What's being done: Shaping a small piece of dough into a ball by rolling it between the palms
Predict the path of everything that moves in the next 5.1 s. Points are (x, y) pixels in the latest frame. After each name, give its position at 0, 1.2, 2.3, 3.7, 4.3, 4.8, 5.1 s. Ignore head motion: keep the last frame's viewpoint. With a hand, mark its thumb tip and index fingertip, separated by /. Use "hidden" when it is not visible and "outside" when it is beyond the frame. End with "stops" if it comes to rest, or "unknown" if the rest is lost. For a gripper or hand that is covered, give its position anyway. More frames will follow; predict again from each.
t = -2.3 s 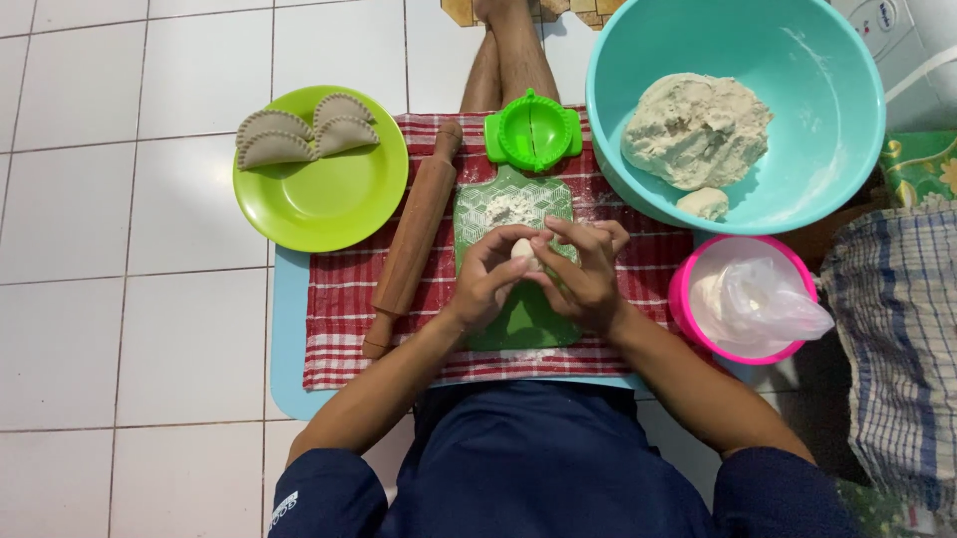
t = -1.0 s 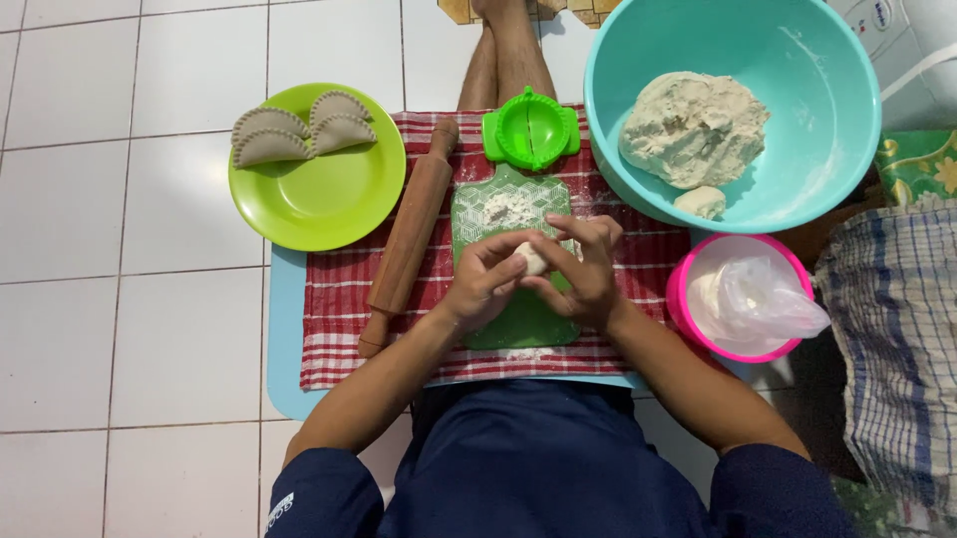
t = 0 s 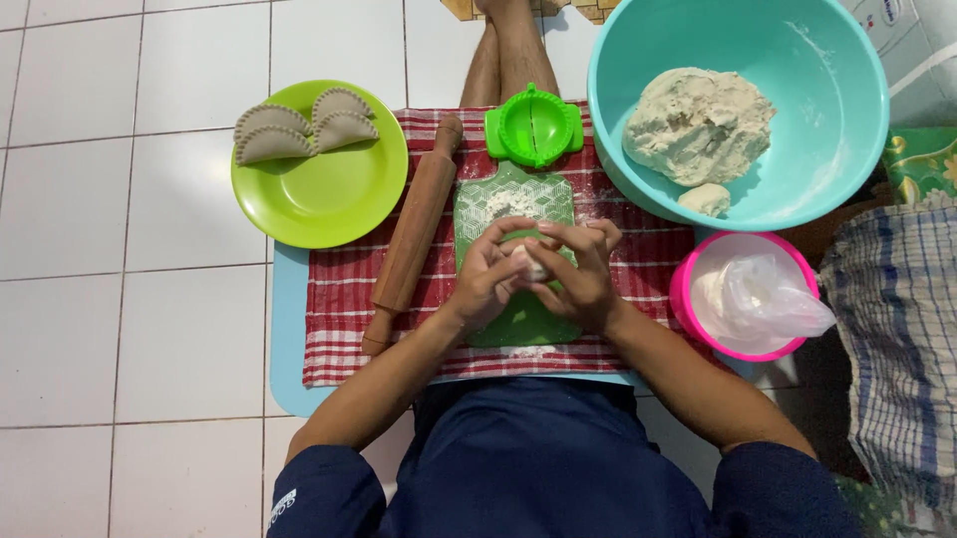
small white dough ball: (534, 263) (534, 266) (488, 265) (527, 255) (531, 262) (509, 254) (523, 258)
left hand: (525, 249)/(533, 220) (514, 252)/(532, 206) (521, 249)/(509, 273) (535, 259)/(538, 236) (521, 247)/(532, 225) (525, 258)/(522, 240) (530, 263)/(540, 229)
right hand: (517, 279)/(522, 239) (520, 273)/(524, 245) (528, 265)/(528, 261) (518, 269)/(532, 228) (517, 275)/(524, 245) stops

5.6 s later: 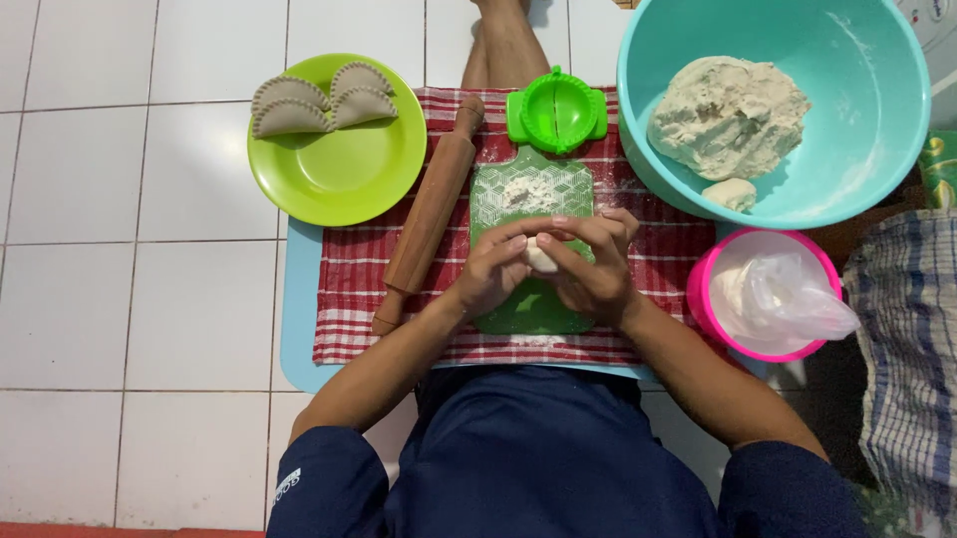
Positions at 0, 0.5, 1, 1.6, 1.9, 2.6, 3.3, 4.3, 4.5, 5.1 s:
small white dough ball: (541, 254) (542, 253) (543, 253) (544, 251) (541, 248) (545, 253) (530, 248) (504, 257) (505, 261) (528, 259)
left hand: (533, 235)/(557, 216) (534, 247)/(556, 211) (545, 263)/(558, 216) (549, 264)/(551, 208) (544, 248)/(555, 236) (548, 254)/(562, 229) (544, 250)/(552, 229) (525, 254)/(519, 247) (539, 272)/(514, 252) (527, 260)/(547, 210)
right hand: (536, 260)/(535, 238) (543, 267)/(545, 240) (544, 263)/(540, 242) (534, 264)/(544, 232) (528, 266)/(548, 218) (546, 259)/(543, 241) (527, 271)/(542, 233) (499, 305)/(508, 277) (518, 304)/(526, 286) (526, 279)/(531, 250)

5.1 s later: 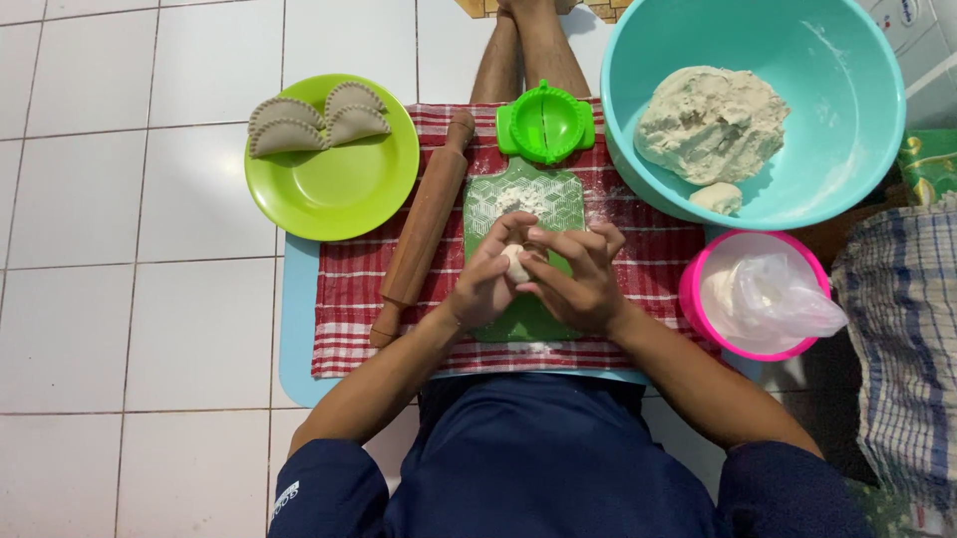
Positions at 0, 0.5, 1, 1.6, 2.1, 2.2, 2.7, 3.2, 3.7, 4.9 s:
small white dough ball: (517, 265) (531, 253) (531, 256) (536, 265) (537, 255) (538, 255) (538, 254) (535, 259) (537, 260) (546, 258)
left hand: (516, 265)/(534, 216) (541, 264)/(545, 230) (543, 265)/(548, 233) (540, 260)/(542, 242) (531, 258)/(537, 232) (532, 252)/(537, 232) (533, 258)/(534, 226) (540, 263)/(545, 221) (545, 265)/(546, 231) (547, 269)/(552, 235)
right hand: (516, 284)/(520, 255) (529, 267)/(532, 230) (535, 262)/(530, 245) (525, 281)/(538, 241) (528, 275)/(540, 229) (521, 281)/(543, 225) (529, 277)/(536, 230) (527, 265)/(541, 246) (528, 270)/(543, 255) (538, 258)/(540, 257)

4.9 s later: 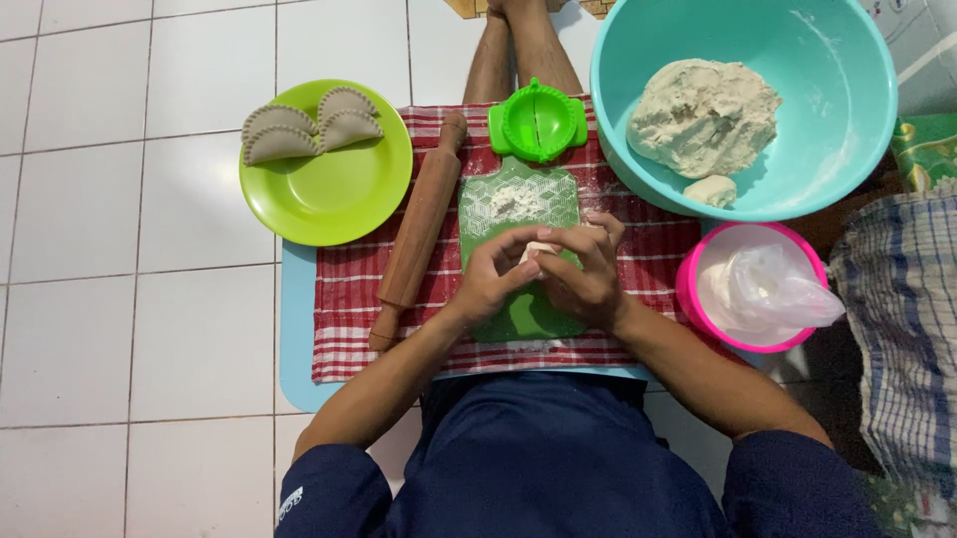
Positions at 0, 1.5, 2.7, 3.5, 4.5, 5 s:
small white dough ball: (538, 256) (530, 261) (507, 271) (516, 256) (535, 264) (525, 262)
left hand: (540, 267)/(544, 233) (527, 258)/(538, 235) (513, 250)/(520, 228) (536, 261)/(539, 249) (520, 259)/(546, 236) (533, 261)/(542, 239)
right hand: (530, 257)/(532, 255) (526, 277)/(526, 248) (505, 283)/(510, 238) (515, 267)/(517, 235) (524, 274)/(529, 250) (520, 280)/(519, 247)

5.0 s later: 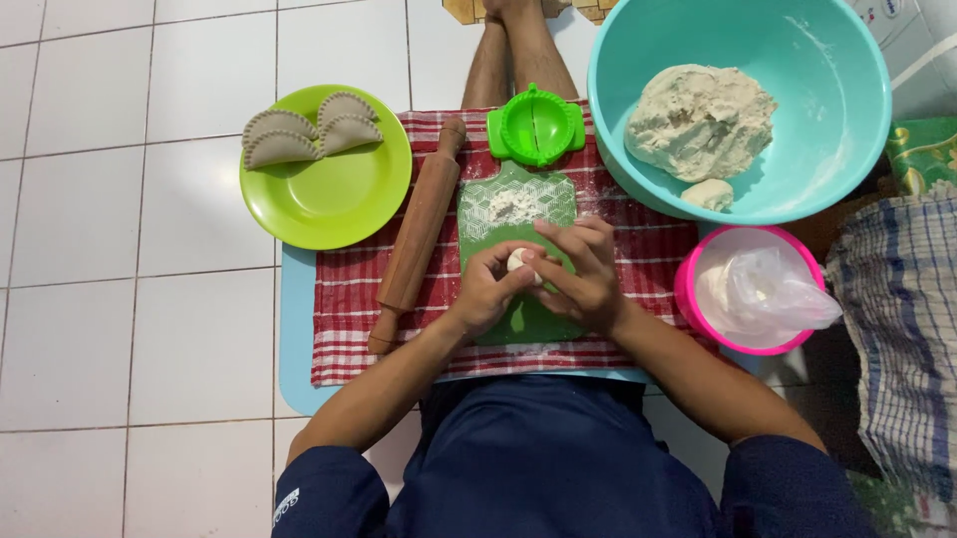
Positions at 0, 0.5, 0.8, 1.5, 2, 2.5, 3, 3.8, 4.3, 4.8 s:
small white dough ball: (525, 265) (504, 258) (490, 264) (524, 262) (522, 264) (529, 265) (523, 261) (494, 264) (519, 269) (516, 267)
left hand: (534, 264)/(542, 242) (525, 265)/(524, 239) (513, 248)/(518, 259) (534, 268)/(539, 252) (543, 280)/(545, 262) (524, 265)/(552, 242) (538, 270)/(545, 238) (510, 254)/(516, 248) (543, 286)/(534, 221) (533, 258)/(539, 247)
right hand: (520, 283)/(520, 251) (507, 294)/(526, 238) (507, 301)/(519, 246) (519, 280)/(519, 239) (519, 281)/(520, 245) (527, 277)/(529, 267) (524, 274)/(531, 249) (514, 294)/(524, 240) (515, 277)/(513, 246) (517, 284)/(517, 245)

